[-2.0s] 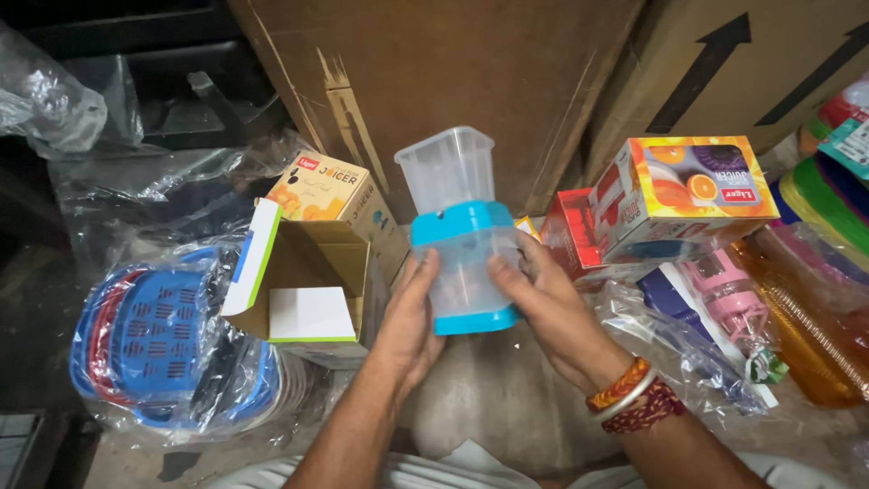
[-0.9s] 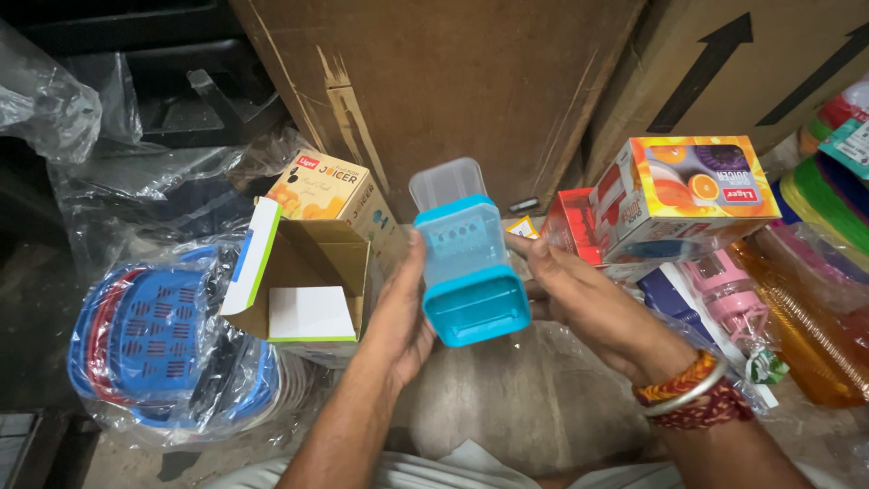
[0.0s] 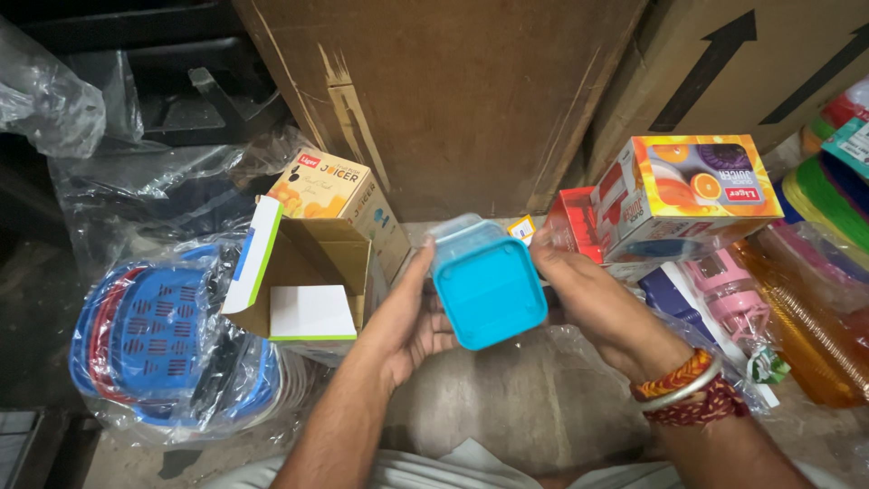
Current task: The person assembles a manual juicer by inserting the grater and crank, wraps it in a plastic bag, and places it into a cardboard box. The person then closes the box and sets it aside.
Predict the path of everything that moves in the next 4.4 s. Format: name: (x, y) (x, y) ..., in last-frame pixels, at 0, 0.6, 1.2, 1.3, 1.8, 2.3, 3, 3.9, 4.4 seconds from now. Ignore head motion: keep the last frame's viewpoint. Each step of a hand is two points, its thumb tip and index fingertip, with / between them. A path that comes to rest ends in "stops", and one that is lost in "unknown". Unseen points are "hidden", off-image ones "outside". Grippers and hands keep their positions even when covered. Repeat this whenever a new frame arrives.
clear grater hopper with blue collar and crank: (462, 228) (464, 235) (467, 253) (466, 252) (464, 252) (477, 265) (465, 280) (457, 278) (455, 276)
clear container with blue base: (487, 288) (494, 309) hidden hidden hidden hidden (477, 325) (447, 317) (461, 320)
left hand: (427, 240)/(467, 268) (474, 308)/(421, 231) (460, 296)/(423, 229) (458, 296)/(427, 226) (460, 301)/(423, 227) (452, 313)/(435, 232) (457, 330)/(437, 258) (470, 327)/(434, 259) (471, 327)/(432, 260)
right hand: (540, 242)/(512, 262) (513, 289)/(514, 250) (514, 284)/(506, 250) (521, 277)/(516, 237) (572, 235)/(559, 218) (570, 284)/(564, 275) (541, 286)/(528, 270) (466, 341)/(457, 226) (475, 308)/(444, 227)

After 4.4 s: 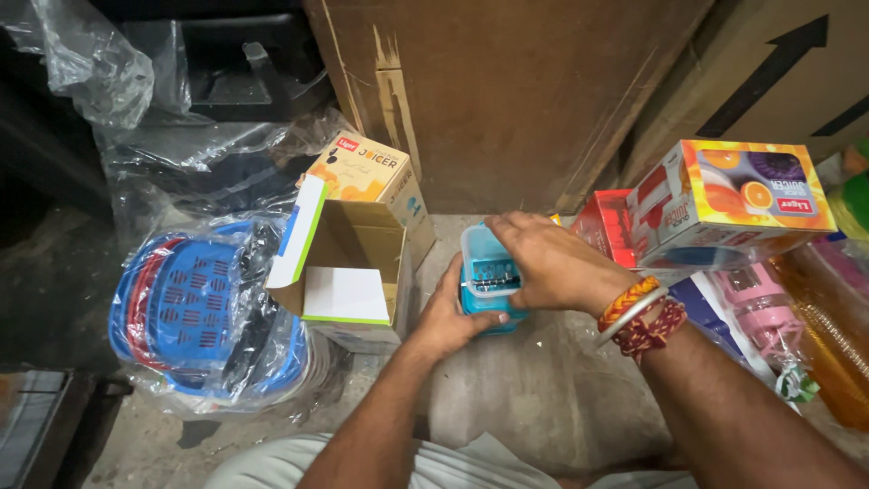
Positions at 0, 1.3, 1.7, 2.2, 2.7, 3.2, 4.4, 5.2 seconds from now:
clear grater hopper with blue collar and crank: (490, 268) (558, 241) (574, 253) (566, 266) (547, 285) (575, 298) stops
clear container with blue base: (492, 312) (495, 293) (501, 295) (490, 291) (488, 295) (479, 288) (478, 305) (493, 297)
blue square lid: (498, 239) (498, 239) (498, 239) (498, 239) (498, 239) (483, 237) (483, 280) (488, 296)
left hand: (503, 320)/(465, 250) (500, 336)/(449, 250) (484, 306)/(464, 254) (452, 301)/(452, 255) (461, 300)/(449, 252) (456, 288)/(437, 262) (428, 266)/(449, 276) (465, 256)/(439, 244)
right hand: (513, 300)/(488, 217) (570, 274)/(568, 180) (575, 288)/(567, 200) (584, 293)/(563, 214) (574, 283)/(546, 235) (495, 235)/(502, 225) (509, 287)/(506, 260) (598, 280)/(600, 281)

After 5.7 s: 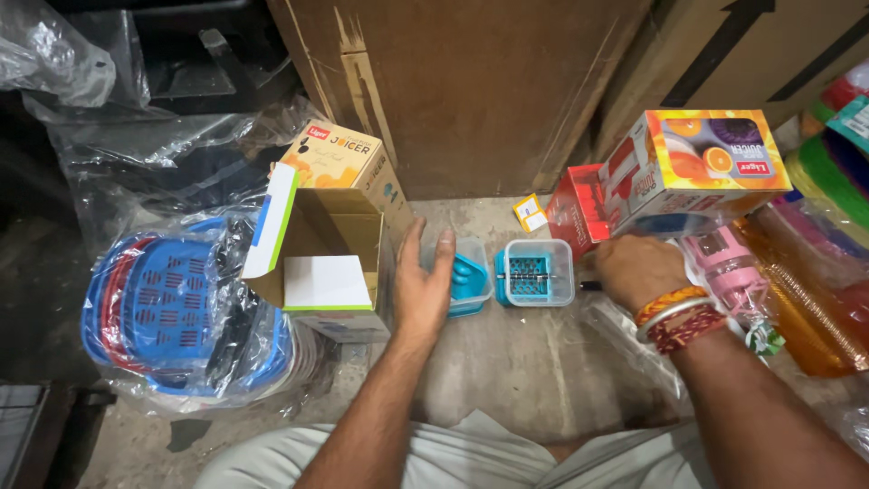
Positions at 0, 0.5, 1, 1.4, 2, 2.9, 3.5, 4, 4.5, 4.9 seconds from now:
clear container with blue base: (464, 278) (473, 273) (473, 273) (478, 256) (486, 231) (618, 145) (611, 157) (650, 103) (686, 72) (653, 92)
blue square lid: (466, 277) hidden hidden hidden hidden (624, 155) (603, 171) (626, 131) (630, 123) (613, 125)
clear plastic bag: (638, 333) (565, 285) (496, 249) (486, 237) (495, 244) (460, 230) (462, 222) (483, 201) (485, 205) (471, 208)
left hand: (449, 237)/(420, 221) (473, 244)/(478, 217) (429, 220)/(446, 206) (398, 211)/(445, 198) (397, 211)/(452, 189) (402, 228)/(447, 220) (414, 252)/(430, 267) (528, 207)/(518, 198) (569, 191)/(568, 180) (547, 198)/(530, 202)
right hand: (609, 252)/(617, 265) (568, 224)/(565, 204) (570, 170)/(566, 154) (498, 297)/(486, 268) (488, 266)/(493, 200) (615, 191)/(685, 79) (610, 186)/(640, 118) (629, 142)/(681, 95) (622, 134)/(675, 85) (595, 144)/(672, 86)

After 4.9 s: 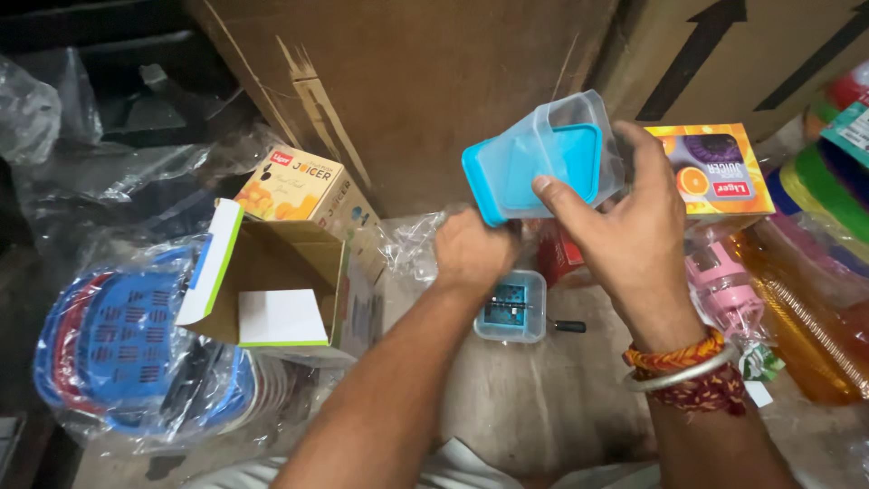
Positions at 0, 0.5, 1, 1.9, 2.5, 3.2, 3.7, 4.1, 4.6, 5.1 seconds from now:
clear container with blue base: (540, 160) (518, 169) (461, 206) (470, 265) (485, 235) (490, 204) (469, 231) (473, 239) (451, 257) (428, 276)
blue square lid: (554, 166) (533, 175) (485, 208) (499, 243) (509, 226) (505, 214) (488, 231) (504, 228) (461, 256) (438, 274)
clear plastic bag: (418, 247) (443, 223) (434, 272) (424, 257) (430, 275) (437, 272) (432, 260) (440, 239) (451, 252) (439, 254)
left hand: (516, 226)/(502, 229) (457, 238)/(430, 250) (430, 273)/(424, 239) (415, 278)/(417, 240) (426, 270)/(404, 271) (404, 266)/(409, 247) (422, 276)/(415, 226) (435, 282)/(409, 213) (435, 276)/(418, 207) (417, 265)/(407, 201)
right hand: (545, 181)/(622, 121) (554, 180)/(597, 133) (517, 209)/(531, 172) (502, 300)/(511, 195) (529, 246)/(553, 181) (549, 204)/(551, 174) (518, 226)/(535, 195) (495, 277)/(531, 186) (466, 274)/(502, 209) (501, 260)/(504, 252)

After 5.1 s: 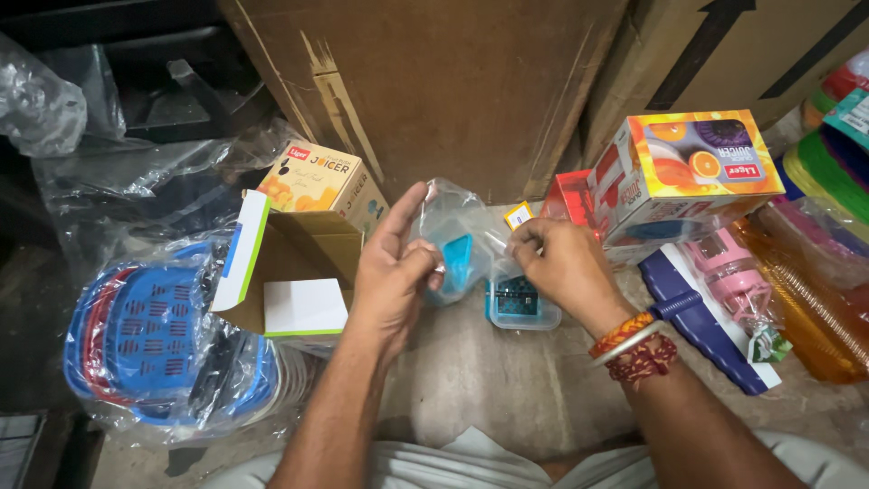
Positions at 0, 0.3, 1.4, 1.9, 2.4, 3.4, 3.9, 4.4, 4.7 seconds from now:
clear grater hopper with blue collar and crank: (521, 299) (521, 299) (493, 173) (461, 156) (458, 198) (492, 222) (489, 206) (501, 192) (474, 224)
clear container with blue base: (451, 261) (452, 266) (448, 272) (448, 272) (446, 285) (446, 282) (450, 277) (450, 280) (455, 288)
blue square lid: (456, 261) (450, 266) (447, 265) (445, 267) (443, 281) (443, 277) (444, 265) (447, 275) (444, 287)
clear plastic bag: (455, 242) (447, 243) (438, 255) (443, 255) (434, 267) (434, 254) (438, 255) (441, 264) (452, 273)
left hand: (436, 252)/(422, 190) (422, 252)/(401, 194) (426, 255)/(409, 193) (428, 258)/(409, 194) (421, 258)/(397, 196) (425, 263)/(407, 196) stops
right hand: (515, 247)/(518, 239) (529, 232)/(535, 216) (527, 167)/(555, 91) (462, 202)/(549, 110) (454, 263)/(517, 182) (536, 212)/(539, 207) (531, 192)/(533, 181) (583, 179)/(561, 173) (537, 224)/(522, 215)

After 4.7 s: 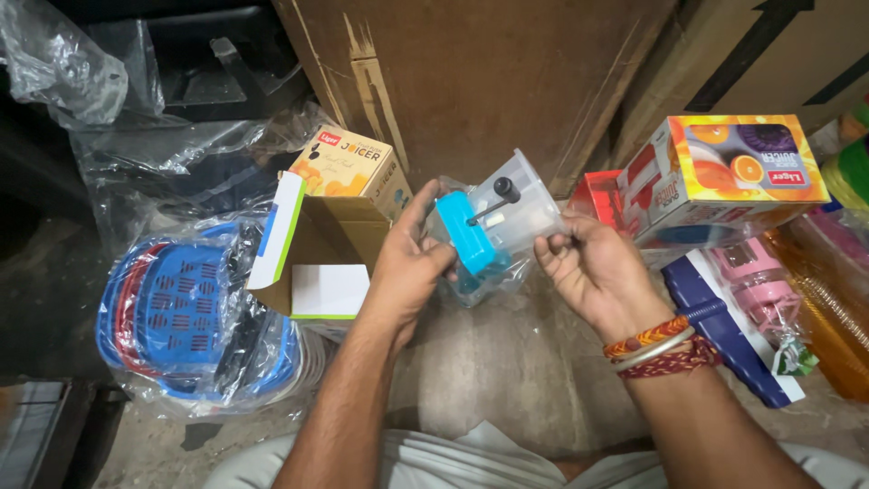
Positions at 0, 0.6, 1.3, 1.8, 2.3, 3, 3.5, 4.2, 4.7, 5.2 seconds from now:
clear grater hopper with blue collar and crank: (498, 217) (502, 227) (503, 236) (507, 233) (511, 230) (508, 225) (528, 218) (555, 166) (501, 201) (496, 213)
clear container with blue base: (478, 280) (486, 282) (484, 285) (489, 286) (493, 285) (486, 281) (516, 289) (481, 275) (481, 285) (483, 290)
clear plastic bag: (475, 265) (472, 263) (474, 270) (479, 277) (485, 278) (475, 265) (498, 268) (478, 251) (480, 277) (480, 286)
left hand: (454, 251)/(434, 187) (452, 253)/(439, 187) (446, 253)/(435, 192) (455, 233)/(445, 223) (463, 246)/(454, 234) (437, 220)/(434, 221) (447, 222)/(452, 226) (440, 220)/(446, 224) (440, 221)/(447, 225) (430, 230)/(445, 220)
right hand: (562, 219)/(547, 210) (548, 211)/(548, 199) (541, 226)/(537, 220) (554, 215)/(539, 211) (559, 214)/(545, 209) (558, 212)/(548, 207) (588, 192)/(574, 189) (649, 151)/(635, 140) (516, 213)/(528, 189) (501, 265)/(499, 201)

